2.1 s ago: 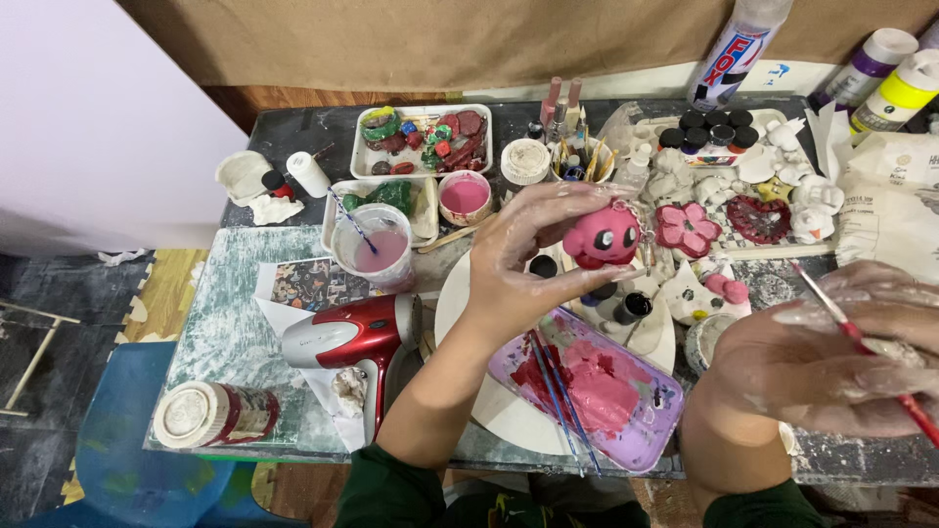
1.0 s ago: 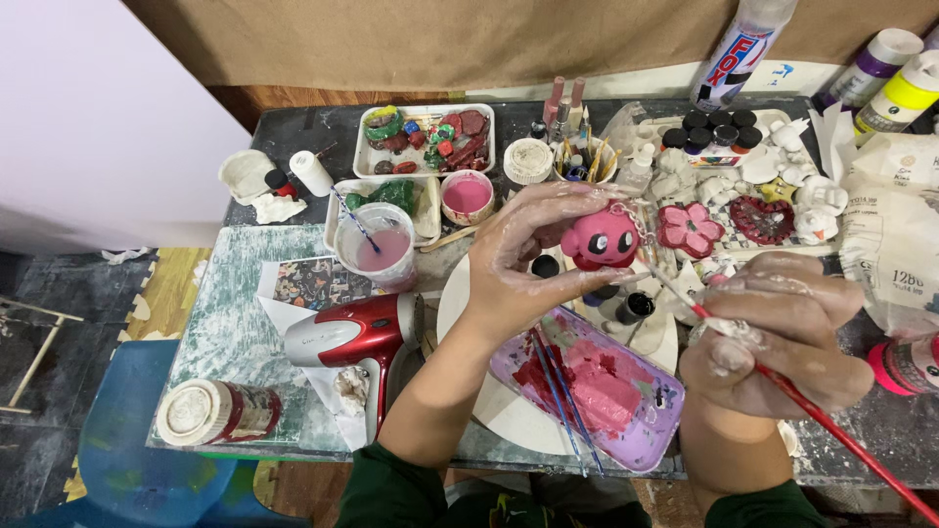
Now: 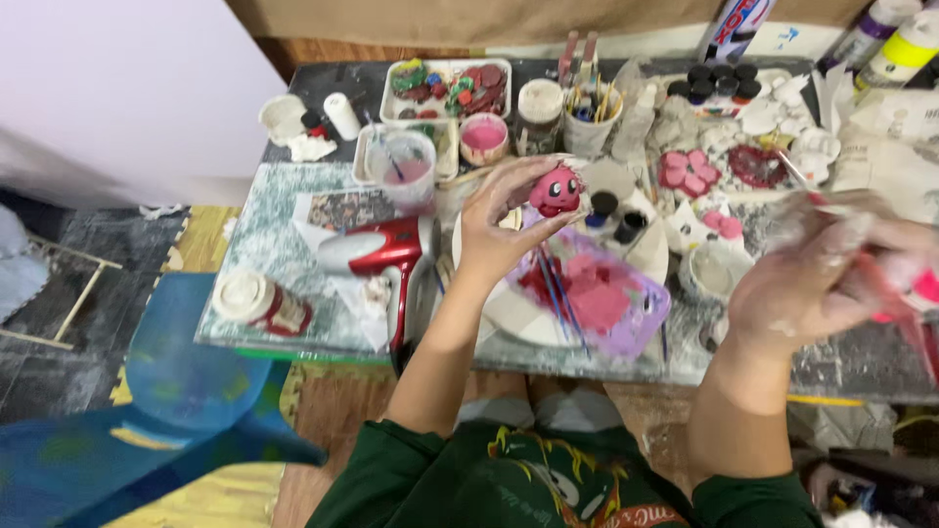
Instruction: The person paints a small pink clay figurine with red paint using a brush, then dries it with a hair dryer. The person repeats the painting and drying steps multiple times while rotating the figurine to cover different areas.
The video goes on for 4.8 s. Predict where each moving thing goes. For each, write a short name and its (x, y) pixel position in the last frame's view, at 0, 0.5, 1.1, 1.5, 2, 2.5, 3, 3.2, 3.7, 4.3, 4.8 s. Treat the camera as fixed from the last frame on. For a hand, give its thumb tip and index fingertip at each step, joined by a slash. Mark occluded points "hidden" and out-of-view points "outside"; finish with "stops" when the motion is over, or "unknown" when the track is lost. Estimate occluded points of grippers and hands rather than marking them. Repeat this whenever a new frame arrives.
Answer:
pink clay figurine: (556, 191) (535, 269) (510, 310) (507, 305) (463, 310) (318, 335) (336, 341) (346, 342) (412, 323) (471, 306) (467, 305)
red paintbrush: (854, 252) (754, 345) (700, 359) (657, 342) (610, 392) stops
red and silver hair dryer: (381, 246) (381, 246) (381, 246) (381, 246) (381, 246) (381, 246) (397, 243) (385, 243) (583, 303) (645, 293) (584, 306)
left hand: (570, 214)/(548, 162) (551, 290)/(515, 229) (526, 330)/(489, 277) (520, 326)/(485, 275) (481, 324)/(434, 282) (345, 339)/(270, 321) (356, 346)/(298, 327) (368, 349)/(312, 328) (433, 334)/(392, 306) (492, 317)/(458, 283) (487, 322)/(460, 287)
right hand: (854, 233)/(847, 232) (759, 331)/(753, 322) (687, 334)/(699, 337) (649, 331)/(656, 321) (675, 415)/(703, 366) (404, 308)/(430, 258) (418, 269)/(463, 242) (414, 284)/(456, 243) (569, 356)/(509, 353) (627, 356)/(690, 313) (611, 352)/(652, 326)

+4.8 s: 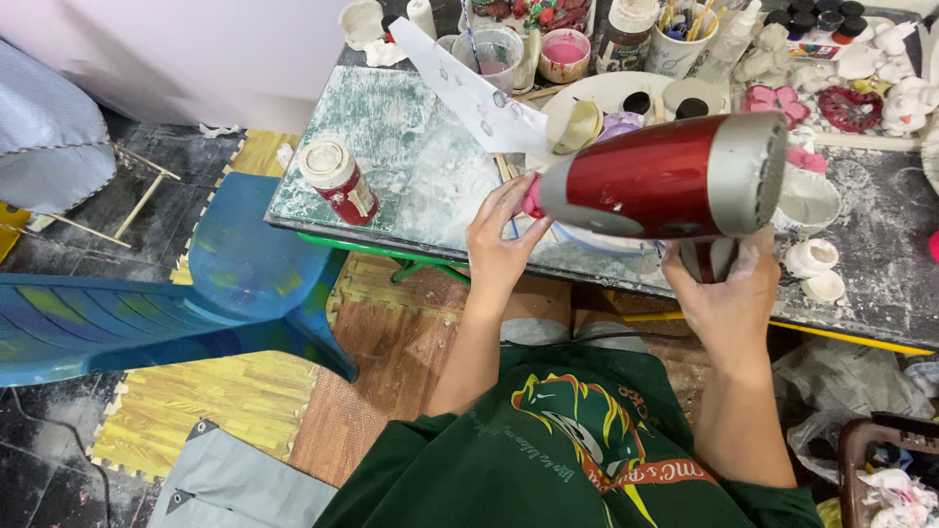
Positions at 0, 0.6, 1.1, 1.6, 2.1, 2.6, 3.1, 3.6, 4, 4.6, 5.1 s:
pink clay figurine: (533, 197) (531, 198) (527, 203) (522, 205) (523, 202) (527, 205) (529, 203) (522, 205) (526, 206) (466, 197) (410, 216)
red and silver hair dryer: (660, 179) (653, 171) (632, 170) (599, 187) (612, 152) (632, 132) (640, 129) (631, 144) (629, 145) (632, 27) (460, 118)
left hand: (549, 217)/(530, 175) (552, 215)/(512, 164) (550, 221)/(514, 165) (544, 217)/(506, 164) (548, 218)/(504, 163) (550, 219)/(506, 168) (550, 219)/(507, 171) (548, 219)/(505, 170) (550, 221)/(506, 171) (484, 205)/(436, 173) (429, 225)/(376, 202)
right hand: (671, 248)/(717, 222) (682, 234)/(728, 214) (672, 236)/(725, 180) (669, 238)/(701, 171) (672, 214)/(711, 162) (687, 196)/(733, 167) (686, 190)/(740, 170) (681, 206)/(727, 172) (684, 208)/(729, 145) (621, 148)/(625, 115) (485, 190)/(489, 177)

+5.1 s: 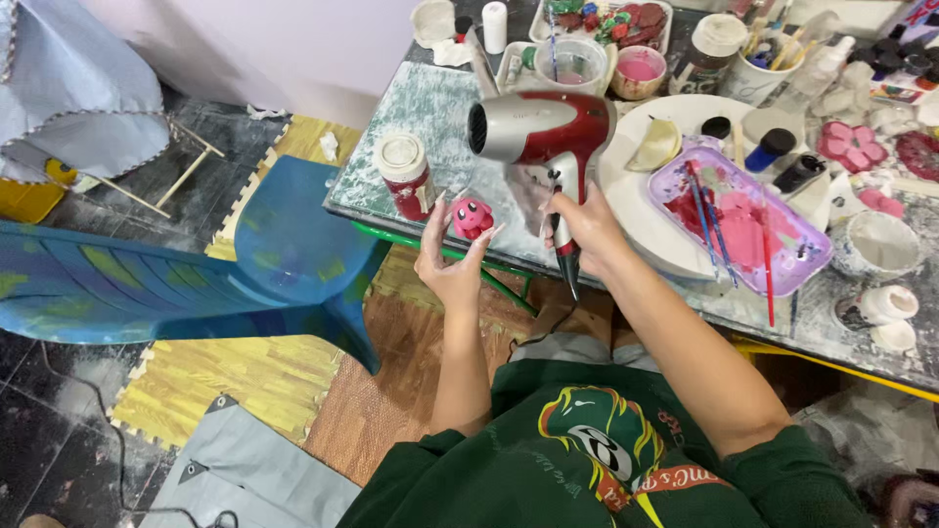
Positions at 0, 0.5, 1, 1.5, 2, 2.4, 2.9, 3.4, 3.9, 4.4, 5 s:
pink clay figurine: (471, 219) (507, 220) (575, 218) (669, 237) (710, 245) (752, 279) (766, 291) (761, 298) (726, 303) (733, 313) (724, 310)
red and silver hair dryer: (546, 129) (536, 160) (545, 164) stops
left hand: (489, 231)/(441, 200) (522, 235)/(482, 194) (585, 239)/(561, 187) (662, 269)/(670, 205) (694, 267)/(716, 216) (731, 312)/(770, 250) (753, 328)/(787, 257) (727, 316)/(751, 270) (694, 259)/(710, 244) (705, 277)/(717, 239) (714, 335)/(740, 280)
right hand: (548, 203)/(553, 189) (538, 202)/(546, 202) (571, 247)/(565, 212) (663, 277)/(713, 200) (683, 272)/(721, 225) (770, 314)/(717, 240) (792, 320)/(723, 241) (788, 327)/(722, 249) (751, 335)/(711, 272) (749, 349)/(725, 272) (754, 335)/(702, 256)

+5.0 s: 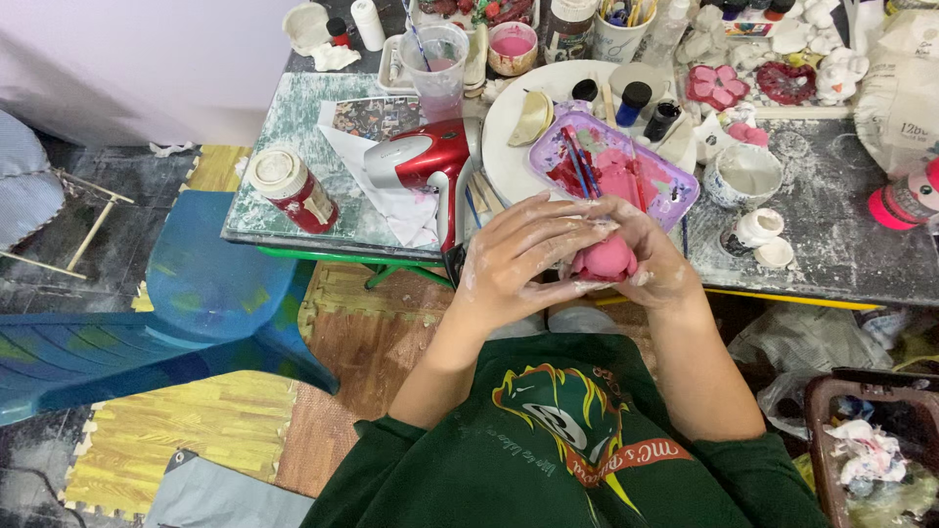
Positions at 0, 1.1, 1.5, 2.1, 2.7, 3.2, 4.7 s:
pink clay figurine: (606, 260) (563, 250) (518, 225) (521, 220) (524, 219) (528, 220) (541, 219)
blue paintbrush: (577, 166) (577, 166) (577, 166) (598, 167) (646, 148) (698, 137) (729, 159)
left hand: (596, 285)/(598, 229) (550, 269)/(545, 244) (523, 246)/(501, 210) (526, 233)/(505, 203) (527, 234)/(508, 203) (534, 234)/(514, 203) (544, 237)/(529, 202)
right hand: (640, 276)/(589, 212) (614, 273)/(609, 225) (687, 216)/(700, 197) (608, 254)/(605, 217) (652, 161)/(662, 156) (763, 123)/(740, 142) (774, 145)/(757, 163)

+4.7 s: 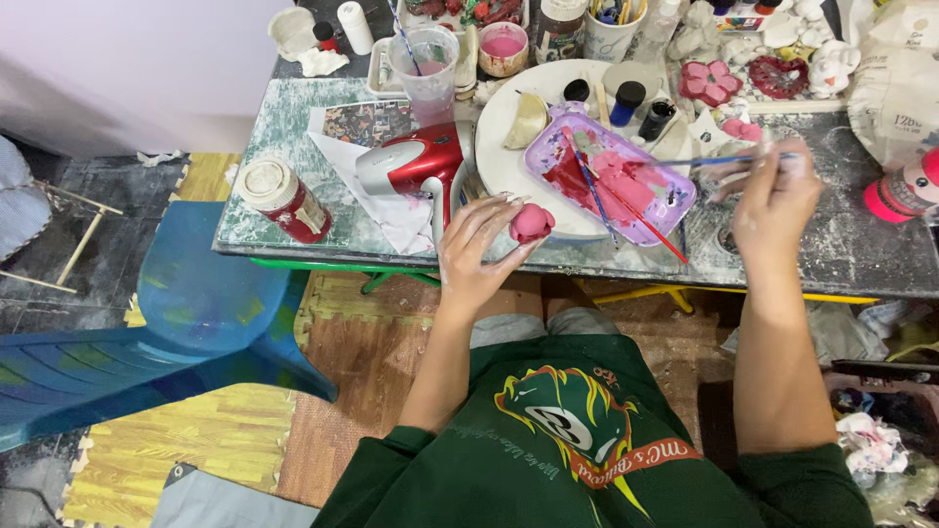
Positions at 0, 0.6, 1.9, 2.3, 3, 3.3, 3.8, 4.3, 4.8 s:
pink clay figurine: (531, 223) (546, 214) (556, 223) (557, 226) (557, 229) (557, 227) (555, 229) (554, 229) (561, 236)
blue paintbrush: (719, 160) (779, 236) (690, 289) (688, 282) (685, 282) (690, 277) (712, 291) (705, 298) (702, 296)
left hand: (535, 241)/(519, 207) (550, 236)/(527, 189) (561, 247)/(536, 194) (563, 251)/(538, 197) (563, 254)/(539, 199) (562, 251)/(536, 198) (557, 251)/(532, 201) (559, 254)/(530, 205) (561, 267)/(545, 208)
right hand: (763, 141)/(747, 159) (795, 227)/(802, 230) (716, 281)/(741, 274) (714, 263)/(721, 268) (709, 264)/(723, 265) (710, 266)/(729, 264) (733, 275)/(753, 276) (726, 286)/(718, 288) (720, 283)/(723, 286)

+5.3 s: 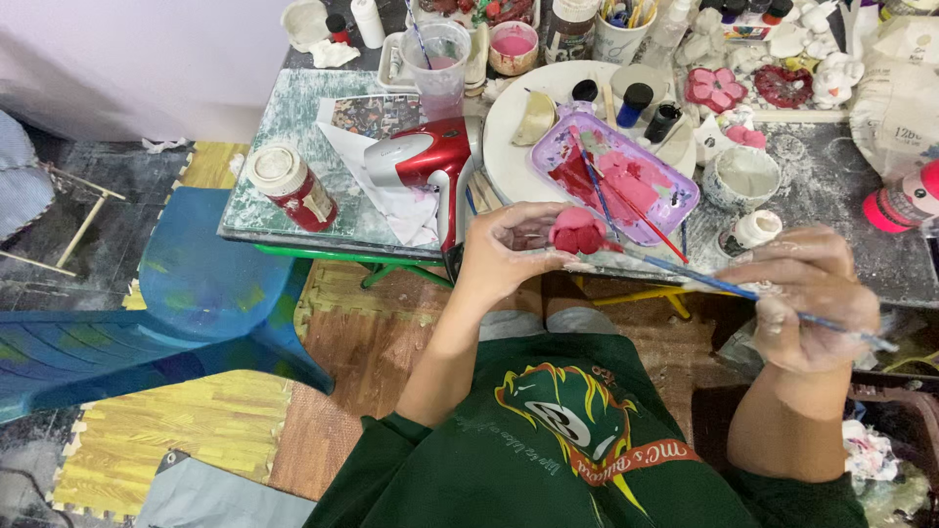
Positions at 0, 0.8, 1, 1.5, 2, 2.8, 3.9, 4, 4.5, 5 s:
blue paintbrush: (748, 295) (723, 304) (722, 304) (710, 306) (710, 305) (724, 304) (755, 303) (771, 300) (730, 316) (730, 309)
left hand: (566, 257)/(565, 208) (587, 261)/(574, 200) (590, 258)/(578, 200) (591, 255)/(579, 195) (591, 255)/(576, 197) (590, 253)/(571, 199) (585, 246)/(563, 200) (583, 250)/(562, 199) (583, 254)/(571, 203) (579, 256)/(566, 203)
right hand: (747, 290)/(747, 301) (726, 301)/(759, 296) (716, 298)/(722, 296) (711, 310)/(733, 304) (711, 303)/(737, 303) (722, 291)/(738, 308) (778, 301)/(803, 298) (800, 297)/(805, 301) (739, 319)/(768, 327) (732, 301)/(755, 313)

